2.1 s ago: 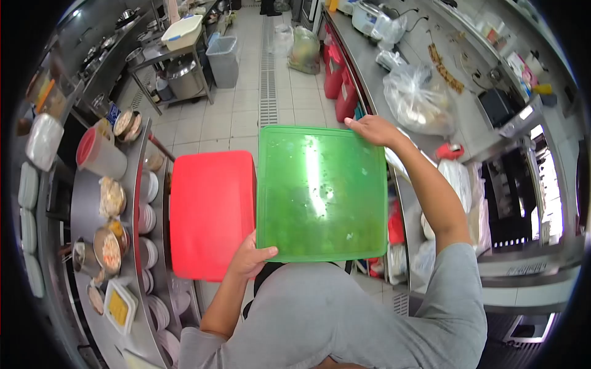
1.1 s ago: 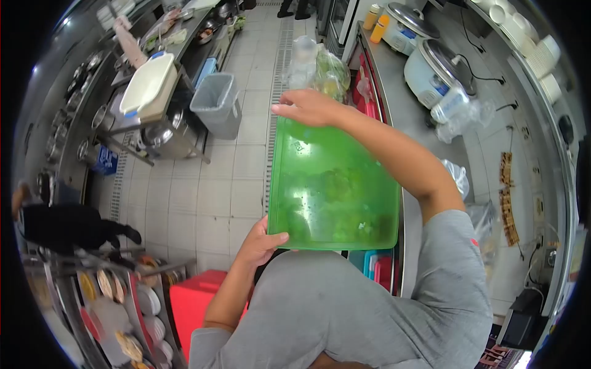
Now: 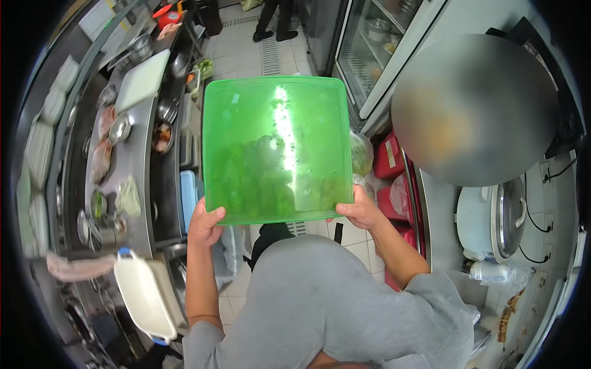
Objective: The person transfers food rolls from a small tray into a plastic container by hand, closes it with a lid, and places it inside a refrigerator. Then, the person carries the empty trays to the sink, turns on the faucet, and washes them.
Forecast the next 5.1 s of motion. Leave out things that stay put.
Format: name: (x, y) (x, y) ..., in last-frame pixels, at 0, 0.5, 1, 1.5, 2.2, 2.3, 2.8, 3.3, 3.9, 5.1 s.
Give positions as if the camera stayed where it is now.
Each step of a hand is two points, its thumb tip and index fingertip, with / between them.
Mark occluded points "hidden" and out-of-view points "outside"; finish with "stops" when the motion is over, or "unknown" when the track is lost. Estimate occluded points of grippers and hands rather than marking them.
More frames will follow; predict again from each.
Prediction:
plastic food container with green lid: (278, 149) (307, 30) outside outside outside outside outside outside outside hidden
grey refrigerator door: (321, 32) (321, 32) (321, 32) outside outside outside outside outside outside outside
left hand: (222, 208)/(229, 192) (255, 37)/(267, 43) outside outside outside outside outside outside outside outside
right hand: (337, 206)/(326, 192) (324, 67)/(325, 68) (335, 14)/(340, 19) outside/(308, 4) outside outside outside outside outside outside

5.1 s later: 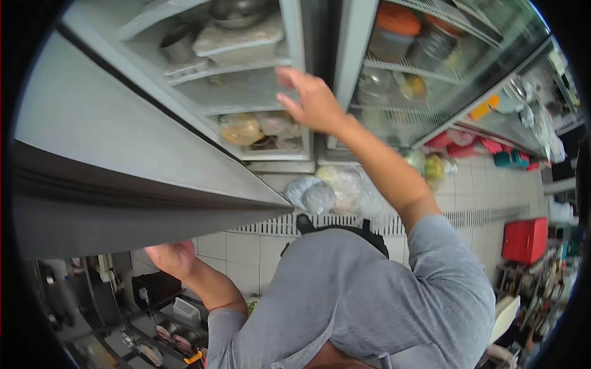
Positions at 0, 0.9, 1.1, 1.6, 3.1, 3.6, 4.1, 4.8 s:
grey refrigerator door: (129, 175) (274, 108) (330, 125) hidden hidden hidden hidden hidden
left hand: (152, 237)/(150, 210) (242, 44)/(234, 44) (338, 124)/(335, 139) (498, 187)/(494, 181) unknown
right hand: (281, 97)/(282, 71) (451, 285)/(451, 285) (463, 277)/(464, 277) (488, 267)/(487, 272) (529, 230)/(527, 233) (552, 213)/(550, 216) (549, 218)/(548, 220) (559, 227)/(558, 229)

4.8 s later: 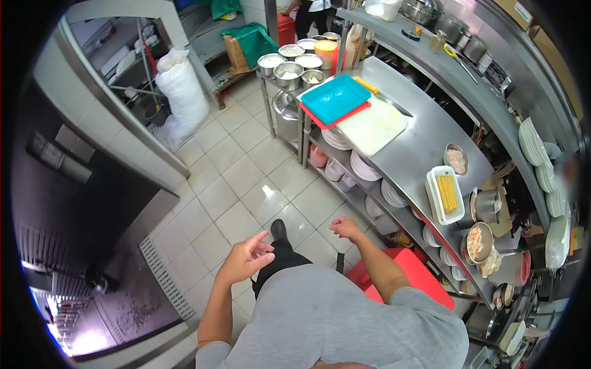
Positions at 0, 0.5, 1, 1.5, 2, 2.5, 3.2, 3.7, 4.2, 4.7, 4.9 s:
teal plastic tray: (335, 98) (335, 98) (335, 98) (339, 103) (283, 111) (227, 133) (217, 128) (216, 130) (202, 124) (214, 84) (224, 68)
red plastic tray: (335, 106) (335, 106) (335, 106) (338, 112) (285, 118) (231, 138) (221, 134) (219, 136) (208, 129) (219, 89) (228, 74)
white cutting board: (369, 125) (369, 125) (369, 125) (369, 125) (369, 125) (361, 110) (364, 107) (364, 107) (360, 102) (364, 111) (364, 111)
knife with orange handle: (381, 96) (381, 96) (381, 96) (381, 96) (381, 96) (381, 96) (383, 91) (363, 99) (358, 102) stops
left hand: (271, 257)/(266, 232) (272, 110)/(268, 102) (307, 89)/(292, 89) (314, 110)/(313, 111) (258, 140)/(260, 133) (221, 177)/(215, 169) (214, 177)/(207, 168) (214, 178)/(207, 170) (199, 166)/(196, 160) (194, 113)/(196, 109) (198, 90)/(201, 88)
right hand: (328, 227)/(331, 226) (321, 167)/(324, 171) (339, 153)/(339, 157) (361, 153)/(358, 157) (359, 142)/(359, 143) (343, 129)/(345, 109) (368, 86)/(370, 78) (353, 93)/(349, 88) (327, 96)/(328, 85) (287, 112)/(294, 104) (273, 96)/(279, 92)

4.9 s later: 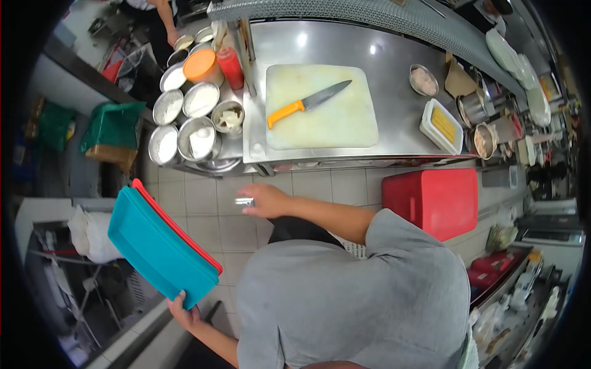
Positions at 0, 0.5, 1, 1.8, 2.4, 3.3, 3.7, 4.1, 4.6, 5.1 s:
teal plastic tray: (162, 247) (139, 202) (163, 165) (145, 156) (91, 155) (82, 120) (97, 68) (116, 30) (118, 13) (114, 8)
red plastic tray: (169, 241) (146, 200) (170, 163) (152, 153) (94, 153) (86, 119) (100, 67) (118, 29) (120, 12) (116, 8)
left hand: (180, 294)/(170, 280) (143, 249)/(141, 233) (164, 226)/(161, 207) (160, 215)/(156, 199) (104, 195)/(103, 182) (80, 153)/(83, 145) (89, 96)/(94, 89) (104, 53)/(108, 50) (113, 28)/(114, 27) (112, 19)/(112, 20)
right hand: (246, 210)/(240, 193) (257, 182)/(263, 168) (399, 92)/(416, 84) (389, 89)/(400, 86) (175, 148)/(179, 132) (113, 100)/(118, 94) (133, 72)/(140, 67) (143, 15)/(149, 11) (160, 0)/outside outside

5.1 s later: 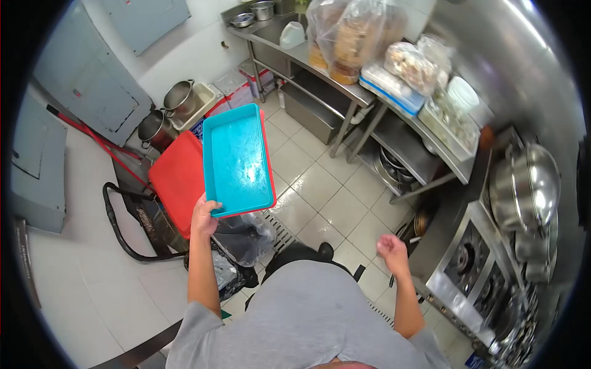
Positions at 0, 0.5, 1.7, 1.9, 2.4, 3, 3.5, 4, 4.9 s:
teal plastic tray: (237, 161) (226, 83) (262, 13) (265, 14) (277, 31) (280, 31) (280, 25) (281, 22) (290, 35)
red plastic tray: (243, 161) (229, 82) (260, 11) (263, 13) (273, 31) (275, 33) (276, 25) (277, 22) (274, 40)
cut-open translucent plastic jug: (292, 35) (292, 35) (294, 33) (298, 34) (296, 7) outside outside stops
left hand: (218, 204)/(220, 188) (211, 110)/(212, 102) (245, 14)/(248, 14) (249, 14)/(253, 14) (264, 31)/(265, 33) (266, 34)/(270, 36) (260, 28)/(264, 30) (265, 23)/(272, 24) (288, 29)/(290, 30)
right hand: (378, 246)/(382, 238) (307, 91)/(310, 90) (287, 22)/(286, 25) (295, 22)/(296, 25) outside outside outside (322, 8)/(320, 13) (299, 8)/(296, 11)

